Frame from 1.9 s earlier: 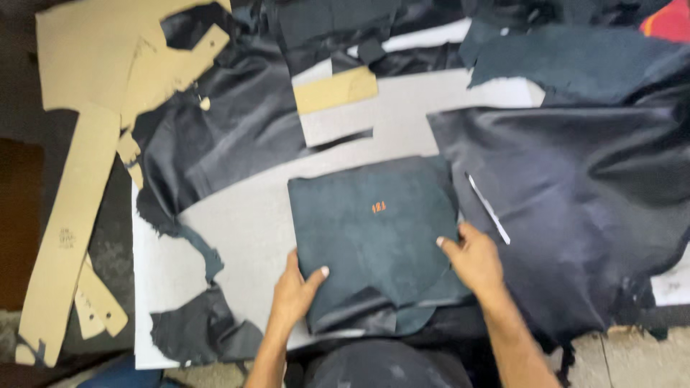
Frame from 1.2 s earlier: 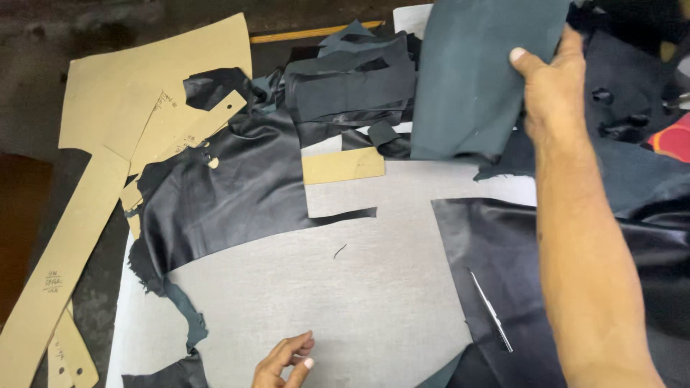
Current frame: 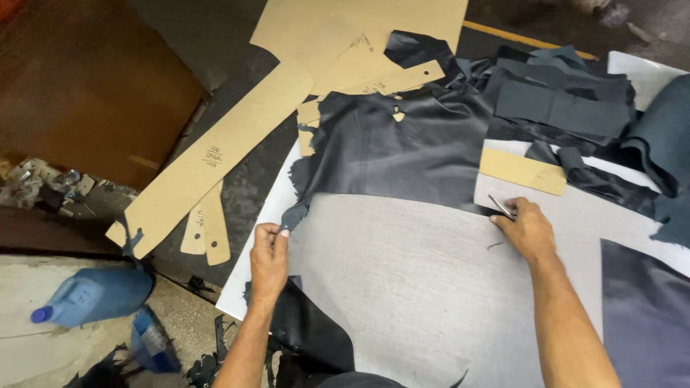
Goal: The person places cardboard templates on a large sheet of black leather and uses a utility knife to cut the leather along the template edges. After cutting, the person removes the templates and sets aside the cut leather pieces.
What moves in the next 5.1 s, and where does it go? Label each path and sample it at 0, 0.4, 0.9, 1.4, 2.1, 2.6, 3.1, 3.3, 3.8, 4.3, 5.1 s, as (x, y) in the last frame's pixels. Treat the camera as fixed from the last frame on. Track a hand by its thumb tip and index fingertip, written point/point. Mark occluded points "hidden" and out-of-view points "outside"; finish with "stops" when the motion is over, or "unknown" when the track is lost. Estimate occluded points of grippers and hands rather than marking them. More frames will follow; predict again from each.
silver utility knife: (503, 209) (559, 287) (613, 281) (628, 251) stops
ragged black leather sheet with holes: (394, 151) (380, 214) (396, 212) (377, 225) (384, 231) (378, 232) (484, 181) stops
left hand: (288, 232)/(284, 232) (243, 317)/(244, 312) (347, 274)/(338, 258) (452, 294)/(455, 248) (389, 241)/(384, 199) (461, 310)/(467, 265) (336, 237)/(314, 203) (339, 237)/(318, 204) (327, 238)/(313, 211) (336, 223)/(326, 198) (598, 116)/(618, 79)
right hand: (494, 216)/(511, 204) (537, 299)/(540, 301) (542, 251)/(556, 245) (456, 172)/(466, 169) (460, 166)/(474, 171) (459, 164)/(473, 168) (424, 279)/(434, 244) (411, 277)/(421, 237) (446, 217)/(461, 182) (481, 235)/(503, 206) (549, 248)/(577, 229)

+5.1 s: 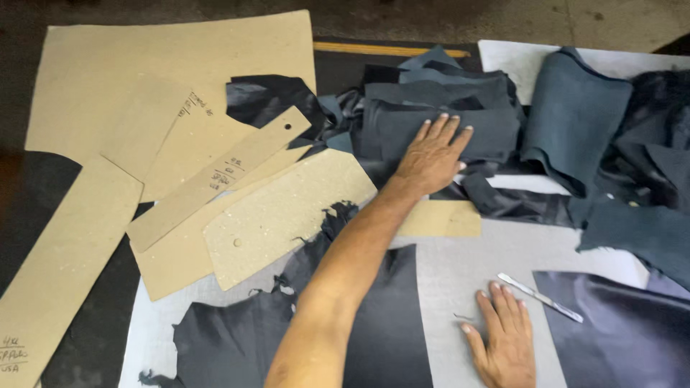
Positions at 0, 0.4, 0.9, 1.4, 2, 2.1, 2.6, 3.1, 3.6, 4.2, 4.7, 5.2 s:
bunch of dark rectangular leather pieces: (442, 131) (437, 111) (442, 97) (425, 71) (441, 85) (443, 84) (436, 55) (366, 69) (247, 69) (260, 58) (424, 148) hidden
notched black leather pieces: hidden hidden hidden hidden hidden hidden hidden (454, 105) (450, 118) (516, 76) (657, 383) outside
left hand: (456, 165)/(461, 125) (467, 120)/(453, 110) (458, 99)/(454, 110) (411, 66)/(417, 66) (457, 96)/(450, 84) (458, 96)/(451, 83) (449, 87)/(434, 102) (349, 54)/(343, 42) (245, 59)/(246, 58) (288, 43)/(277, 33) (446, 170)/(442, 123) outside
right hand: (462, 323)/(479, 290) (467, 322)/(487, 290) (470, 319)/(492, 293) (526, 144)/(535, 130) (524, 121)/(538, 111) (523, 122)/(539, 112) (477, 46)/(476, 56) (489, 101)/(491, 99) (478, 126)/(490, 120) (460, 57)/(465, 48) (569, 315)/(590, 289) outside

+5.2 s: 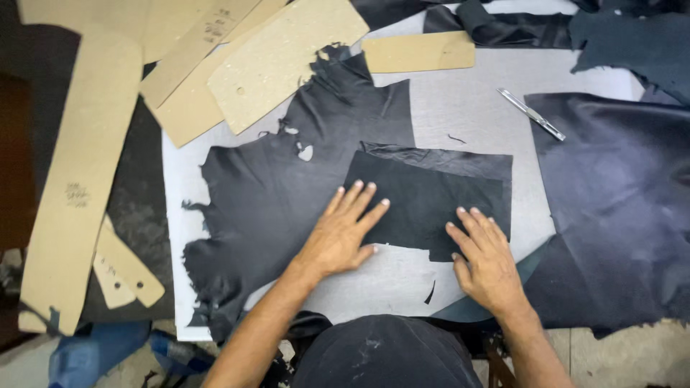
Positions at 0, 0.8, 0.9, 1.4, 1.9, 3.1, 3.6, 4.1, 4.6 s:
notched black leather pieces: (429, 203) (434, 187) (432, 180) (450, 173) (417, 231) hidden hidden hidden hidden
left hand: (374, 242)/(381, 204) (357, 155)/(347, 140) (353, 157)/(344, 142) (339, 193)/(347, 184) (359, 226)/(339, 220) (441, 247)/(414, 209) (259, 200)/(223, 171) (255, 216)/(223, 189) (184, 132)/(144, 121)
right hand: (453, 266)/(446, 235) (493, 171)/(503, 150) (493, 172)/(500, 150) (542, 197)/(529, 189) (481, 243)/(496, 243) unknown

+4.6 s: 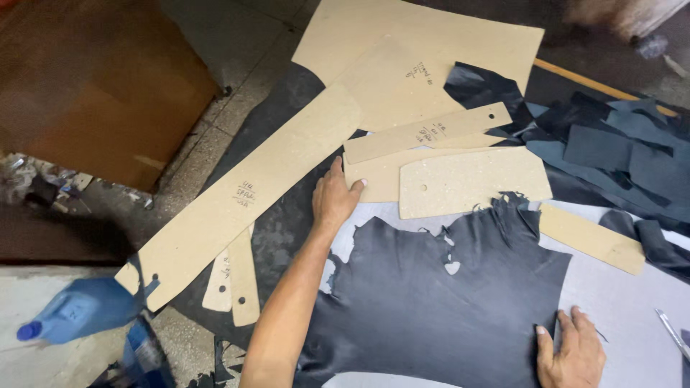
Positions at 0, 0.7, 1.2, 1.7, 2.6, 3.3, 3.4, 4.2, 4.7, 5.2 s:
wide notched cardboard template: hidden hidden hidden hidden outside outside outside outside (307, 219) (167, 247)
left hand: (362, 186)/(335, 161) (365, 262)/(363, 238) outside outside outside outside outside outside (234, 270)/(231, 252) (112, 356)/(112, 336)
right hand: (541, 330)/(564, 314) (549, 320)/(579, 303) outside outside outside outside outside outside outside outside

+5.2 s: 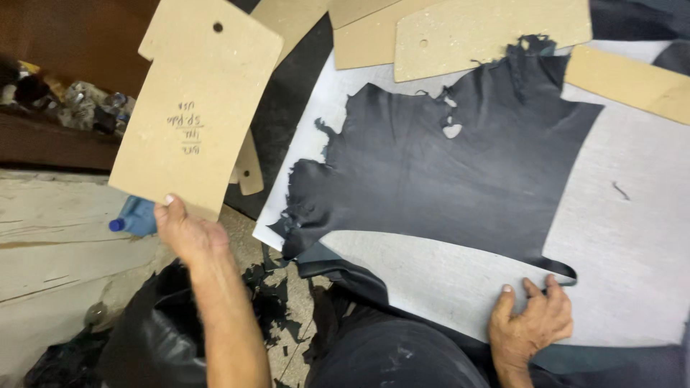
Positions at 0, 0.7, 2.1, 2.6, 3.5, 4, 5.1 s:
wide notched cardboard template: (196, 108) (336, 165) (661, 232) outside outside stops
long tapered cardboard template with a hole: (367, 43) (367, 43) (367, 43) (367, 43) (367, 43) outside (290, 82)
left hand: (167, 197)/(165, 183) (302, 225)/(288, 204) (346, 220)/(340, 199) (351, 220)/(353, 205) (406, 177)/(406, 165) (390, 42)/(366, 9) (210, 135)/(196, 119)
right hand: (506, 291)/(526, 287) (511, 286)/(509, 276) outside outside (606, 252)/(609, 266) (587, 260)/(593, 272) (597, 257)/(602, 269)

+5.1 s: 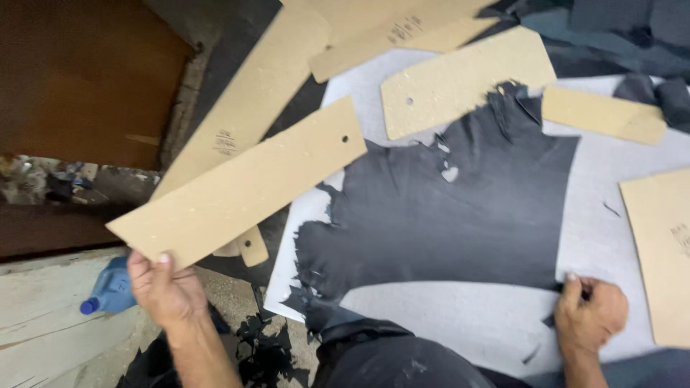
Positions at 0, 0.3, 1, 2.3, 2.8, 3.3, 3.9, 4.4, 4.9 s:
long tapered cardboard template with a hole: (243, 185) (273, 291) (451, 283) (454, 283) (404, 320) (236, 237) (451, 247) (459, 225) (449, 217)
left hand: (165, 252)/(146, 240) (138, 313)/(127, 305) (333, 287)/(332, 274) (327, 253)/(326, 257) (290, 273)/(299, 259) (279, 241)/(295, 212) (440, 244)/(450, 217) (388, 236)/(379, 210) (380, 231)/(372, 205)
right hand: (572, 281)/(579, 293) (603, 301)/(597, 290) (546, 316)/(543, 302) (551, 298)/(562, 278) (511, 342)/(506, 333) (485, 339)/(472, 328) (536, 293)/(545, 265) (539, 257)/(556, 232) (541, 261)/(557, 246)

